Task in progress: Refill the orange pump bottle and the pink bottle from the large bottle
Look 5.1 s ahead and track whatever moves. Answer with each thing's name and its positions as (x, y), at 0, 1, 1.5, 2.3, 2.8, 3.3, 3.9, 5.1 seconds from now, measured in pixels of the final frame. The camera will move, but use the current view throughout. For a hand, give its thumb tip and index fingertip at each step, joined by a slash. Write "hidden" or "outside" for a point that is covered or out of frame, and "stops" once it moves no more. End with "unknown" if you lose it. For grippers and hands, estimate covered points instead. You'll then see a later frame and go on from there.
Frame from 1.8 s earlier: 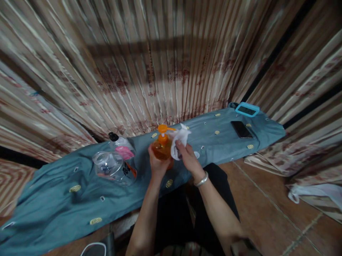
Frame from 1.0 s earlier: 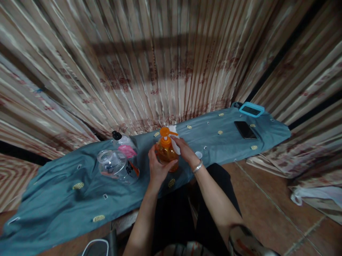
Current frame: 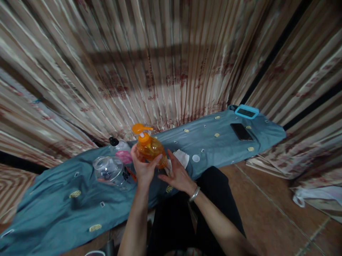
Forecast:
orange pump bottle: (150, 148) (190, 119) (191, 121) (191, 124) stops
white tissue: (180, 159) (180, 159) (180, 159) (167, 168) (165, 167) (162, 169) (151, 183) (151, 183)
small bottle with pink label: (123, 151) (123, 151) (123, 151) (123, 151) (123, 151) (123, 151) (123, 151) (138, 149)
black bottle cap: (113, 141) (113, 141) (113, 141) (113, 141) (113, 141) (113, 141) (113, 141) (137, 132)
left hand: (163, 154)/(140, 144) (193, 133)/(183, 121) (193, 137)/(183, 125) (161, 169)/(152, 160) (164, 180)/(166, 169) (164, 180)/(165, 169) (165, 191)/(164, 178) (152, 206)/(147, 193)

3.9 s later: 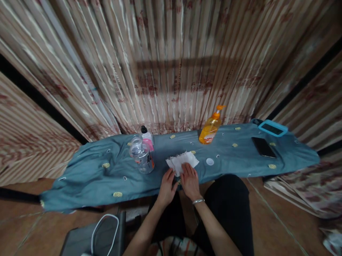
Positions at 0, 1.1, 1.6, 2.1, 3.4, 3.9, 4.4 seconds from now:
small bottle with pink label: (148, 141) (160, 139) (187, 151) (187, 152) (188, 152) (188, 152) hidden
black bottle cap: (144, 129) (163, 125) (190, 142) (191, 140) (189, 141) (190, 141) (192, 139)
left hand: (175, 182)/(176, 172) (165, 189)/(161, 178) unknown
right hand: (177, 173)/(179, 165) (159, 134)/(160, 129) (186, 149)/(187, 142) (184, 143)/(184, 139) (194, 142)/(196, 136) (193, 142)/(195, 136) (188, 140)/(189, 135)

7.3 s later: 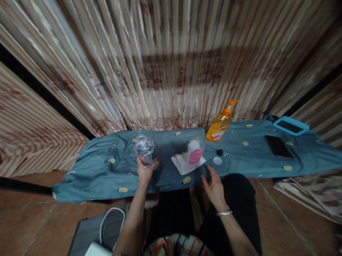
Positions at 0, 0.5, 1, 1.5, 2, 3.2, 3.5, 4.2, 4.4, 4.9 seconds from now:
large clear bottle with orange and black label: (145, 150) (173, 166) (207, 178) (232, 170) (227, 171) (232, 177) (234, 178) (243, 180) stops
left hand: (157, 161)/(144, 157) (184, 183)/(176, 169) (213, 206)/(200, 168) (201, 157)/(191, 142) (198, 158)/(192, 148) stops
right hand: (201, 175)/(205, 166) (193, 183)/(188, 178) (218, 186)/(206, 187) (254, 185)/(236, 179) (248, 186)/(238, 181) (257, 199)/(250, 190) (260, 203)/(255, 191) (267, 206)/(271, 189) (268, 205)/(274, 189) (267, 206)/(278, 191)

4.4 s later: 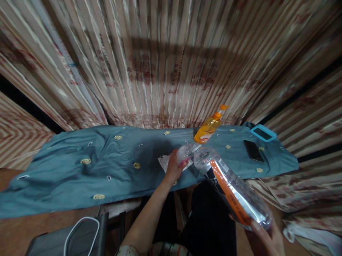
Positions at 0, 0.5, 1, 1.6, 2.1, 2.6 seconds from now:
right hand: (252, 212)/(254, 194) (251, 213)/(257, 196) (248, 215)/(259, 197) (250, 212)/(249, 199) (253, 214)/(250, 203) (256, 215)/(254, 202)

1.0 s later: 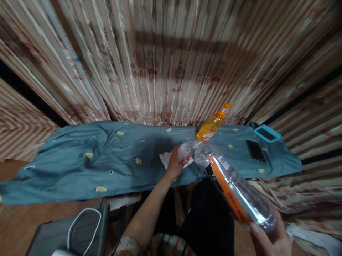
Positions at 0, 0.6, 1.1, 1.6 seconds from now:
right hand: (248, 213)/(259, 196) (249, 210)/(249, 198) (252, 212)/(250, 202) (255, 213)/(254, 200)

